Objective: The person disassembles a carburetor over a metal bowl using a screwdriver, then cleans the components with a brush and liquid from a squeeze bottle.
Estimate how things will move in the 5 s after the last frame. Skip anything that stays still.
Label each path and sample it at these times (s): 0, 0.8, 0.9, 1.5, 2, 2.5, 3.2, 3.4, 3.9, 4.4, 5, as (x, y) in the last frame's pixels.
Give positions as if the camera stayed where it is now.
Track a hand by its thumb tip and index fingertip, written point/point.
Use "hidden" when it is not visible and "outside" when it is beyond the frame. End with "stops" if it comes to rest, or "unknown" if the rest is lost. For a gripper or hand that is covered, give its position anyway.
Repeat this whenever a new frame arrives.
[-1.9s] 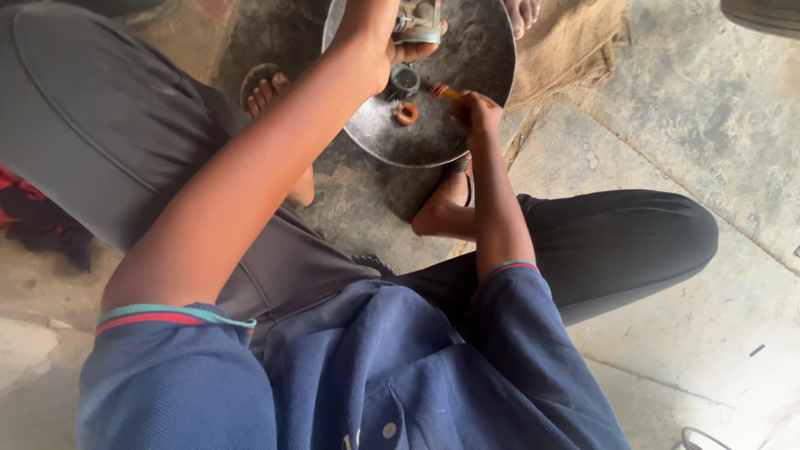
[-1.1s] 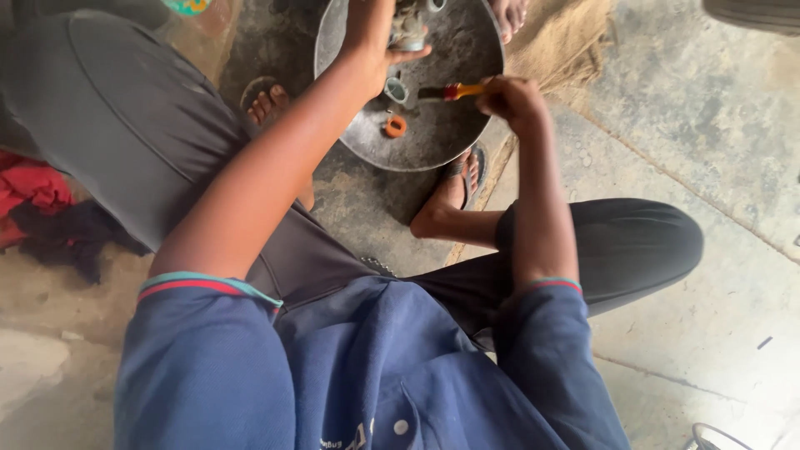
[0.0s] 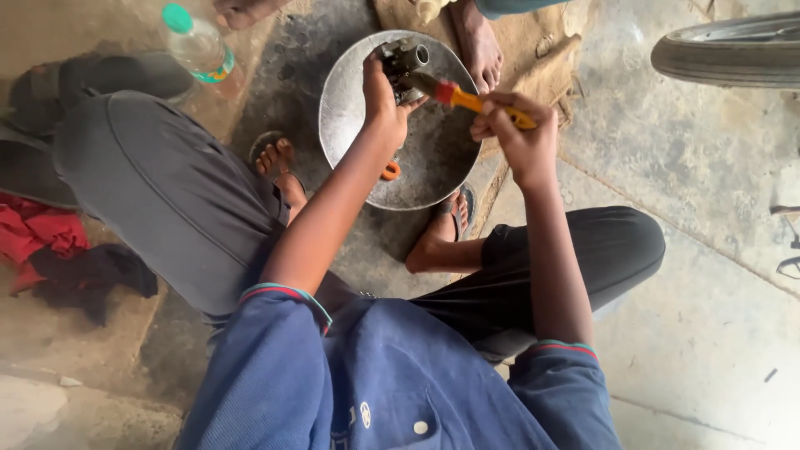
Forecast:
metal carburetor body: (404, 69) (428, 101) (428, 100) (428, 95) (425, 77) (423, 87) (428, 85) (427, 84) (425, 79) (424, 75) (435, 83)
paintbrush with yellow handle and red band: (472, 101) (469, 116) (470, 111) (516, 79) (508, 89) (503, 91) (522, 83) (519, 80) (509, 79) (515, 88) (522, 90)
left hand: (373, 57)/(387, 53) (404, 78)/(423, 80) (407, 77)/(424, 82) (403, 54)/(435, 69) (395, 34)/(436, 60) (394, 38)/(436, 67) (409, 43)/(443, 71) (407, 38)/(441, 71) (410, 40)/(427, 56) (406, 36)/(412, 34) (442, 47)/(434, 60)
right hand: (487, 106)/(480, 97) (444, 113)/(441, 101) (447, 113)/(445, 101) (486, 73)/(485, 61) (484, 81)/(481, 70) (477, 84)/(473, 78) (493, 65)/(493, 58) (489, 69)/(490, 60) (482, 69)/(483, 59) (480, 80)/(477, 68) (489, 85)/(488, 77)

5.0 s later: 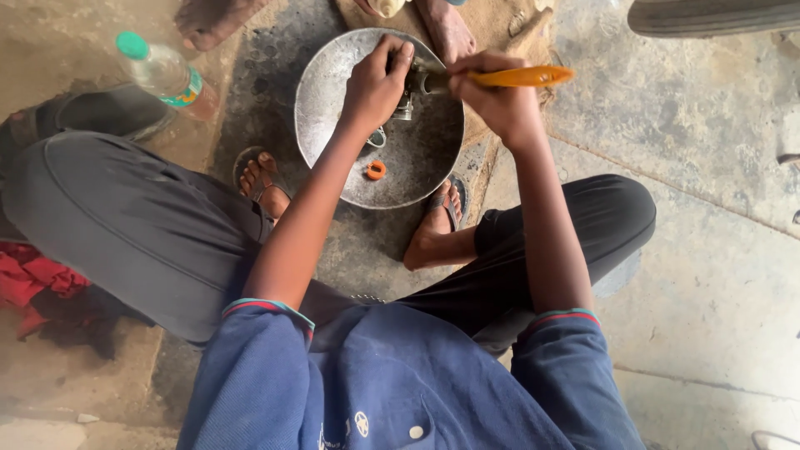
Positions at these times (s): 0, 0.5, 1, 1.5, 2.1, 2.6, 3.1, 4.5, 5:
metal carburetor body: (409, 85) (410, 75) (397, 76) (385, 64) (391, 48) (374, 44) (378, 57) (339, 68) (349, 34)
paintbrush with yellow handle and red band: (492, 79) (473, 87) (478, 85) (454, 116) (448, 96) (492, 77) (448, 103) (494, 102) (431, 137)
left hand: (410, 49)/(405, 63) (413, 55)/(400, 54) (369, 42)/(384, 44) (358, 37)/(377, 38) (364, 35)/(378, 33) (349, 21)/(360, 19) (350, 38)/(370, 36) (337, 55)/(334, 28) outside/(350, 7)
right hand: (459, 79)/(456, 70) (444, 84)/(444, 71) (454, 74)/(447, 68) (412, 102)/(412, 91) (422, 87)/(418, 72) (442, 73)/(443, 57) (408, 85)/(411, 70) (480, 79)/(482, 58) (427, 130)/(430, 126)

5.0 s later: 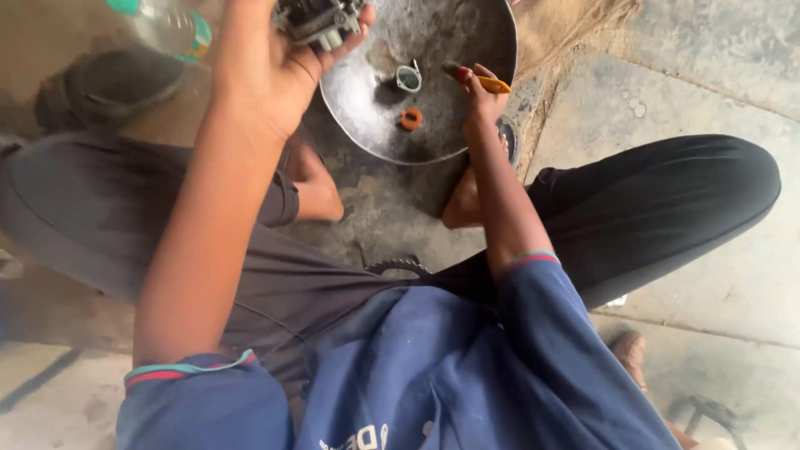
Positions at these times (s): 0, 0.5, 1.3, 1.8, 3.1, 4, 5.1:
metal carburetor body: (320, 18) (369, 16) outside (409, 26) (430, 13) (445, 2) outside
paintbrush with yellow handle and red band: (479, 80) (453, 92) (451, 90) (511, 51) (567, 27) (604, 27) (596, 15)
left hand: outside outside outside (390, 3)/outside outside outside outside
right hand: (473, 72)/(478, 66) (443, 82)/(446, 80) (437, 86)/(445, 87) (496, 53)/(507, 52) (536, 32)/(540, 16) (580, 24)/outside (543, 21)/(545, 6)

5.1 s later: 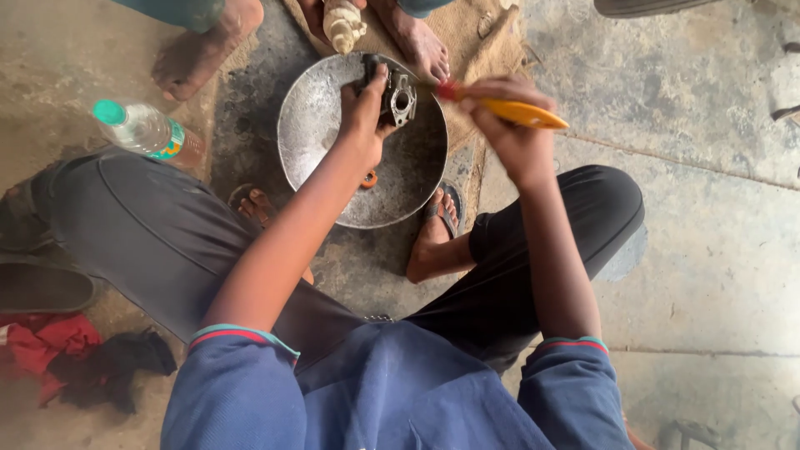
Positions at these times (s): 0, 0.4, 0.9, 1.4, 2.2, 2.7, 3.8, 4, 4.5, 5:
metal carburetor body: (391, 95) (390, 95) (363, 96) (367, 96) (372, 109) (374, 113) (370, 119) (384, 129) (391, 139) (373, 146)
paintbrush with yellow handle and red band: (489, 105) (466, 135) (478, 113) (449, 128) (466, 125) (474, 139) (513, 117) (500, 113) (493, 110) (495, 140)
left hand: (381, 71)/(373, 83) (370, 70)/(381, 85) (340, 63)/(379, 90) (329, 74)/(378, 75) (346, 84)/(388, 95) (347, 88)/(387, 94) (333, 85)/(370, 93) (344, 87)/(381, 90) (361, 97)/(385, 101) (350, 100)/(374, 113)
right hand: (456, 111)/(455, 102) (447, 144)/(440, 133) (463, 121)/(463, 110) (438, 132)/(439, 119) (457, 122)/(458, 117) (458, 133)/(460, 127) (487, 122)/(486, 117) (484, 121)/(487, 113) (478, 113)/(480, 101) (486, 133)/(486, 124)

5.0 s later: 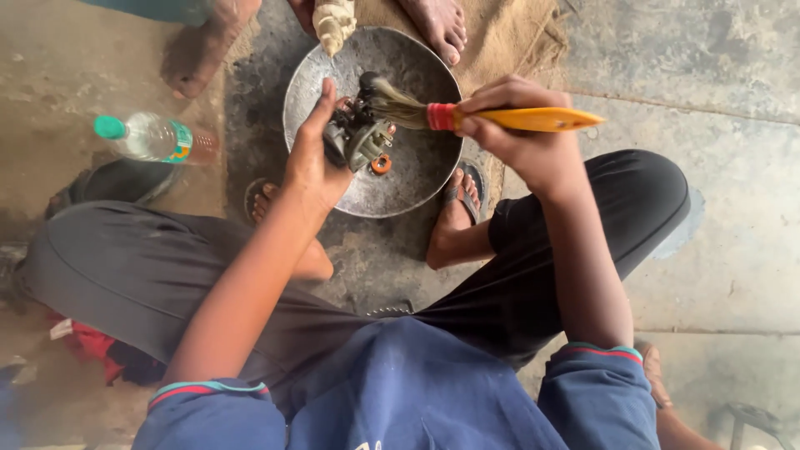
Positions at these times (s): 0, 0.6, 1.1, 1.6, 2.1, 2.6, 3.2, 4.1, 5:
metal carburetor body: (359, 130) (362, 134) (353, 123) (379, 147) (372, 138) (316, 116) (330, 131) (326, 110) (319, 80)
paintbrush with yellow handle and red band: (488, 117) (475, 131) (521, 102) (496, 123) (502, 121) (495, 123) (437, 155) (432, 138) (359, 149)
white plastic squeeze bottle: (334, 20) (334, 20) (334, 20) (334, 20) (334, 20) (334, 20) (334, 20) (334, 20) (358, 22)
left hand: (324, 83)/(358, 92) (320, 85)/(359, 88) (326, 107)/(347, 90) (406, 185)/(385, 98) (391, 165)/(358, 105) (271, 93)/(311, 87) (307, 105)/(313, 103) (353, 115)/(319, 59) (350, 83)/(277, 14)
right hand: (477, 110)/(476, 100) (453, 146)/(452, 132) (496, 110)/(503, 101) (515, 125)/(527, 108) (500, 119)/(509, 102) (482, 130)/(499, 114) (422, 158)/(430, 138) (410, 124)/(418, 124) outside/(367, 6)

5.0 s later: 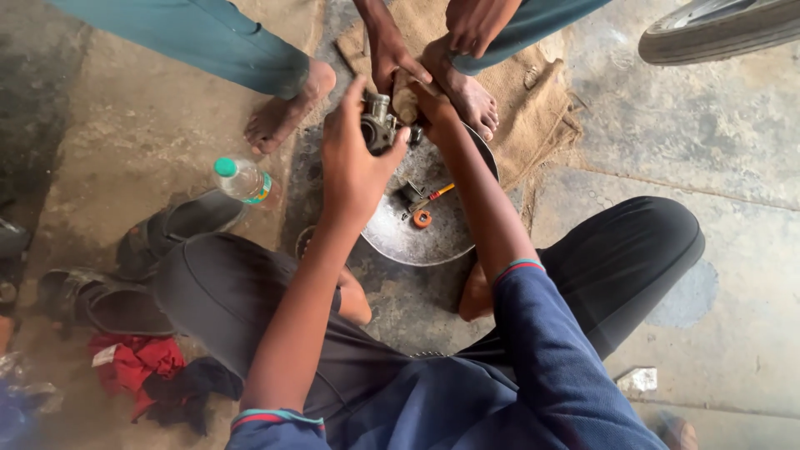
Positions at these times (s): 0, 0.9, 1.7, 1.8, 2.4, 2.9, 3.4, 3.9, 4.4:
metal carburetor body: (381, 126) (377, 124) (398, 139) (396, 139) (405, 145) (408, 147) (404, 144) (397, 133) (399, 144)
white plastic squeeze bottle: (406, 96) (468, 84) (392, 133) (379, 140) (398, 149) (388, 147) (424, 101) (396, 127) (345, 148)
left hand: (403, 131)/(360, 78) (389, 145)/(353, 104) (417, 159)/(391, 113) (419, 161)/(393, 113) (420, 163)/(394, 116) (423, 162)/(403, 120) (405, 149)/(395, 142) (415, 147)/(387, 132) (420, 153)/(385, 132)
right hand: (414, 76)/(411, 88) (531, 76)/(484, 80) (455, 138)/(508, 88) (448, 145)/(514, 92) (462, 160)/(552, 98) (464, 148)/(536, 90) (495, 89)/(499, 65) (472, 120)/(495, 82) (423, 152)/(465, 109)

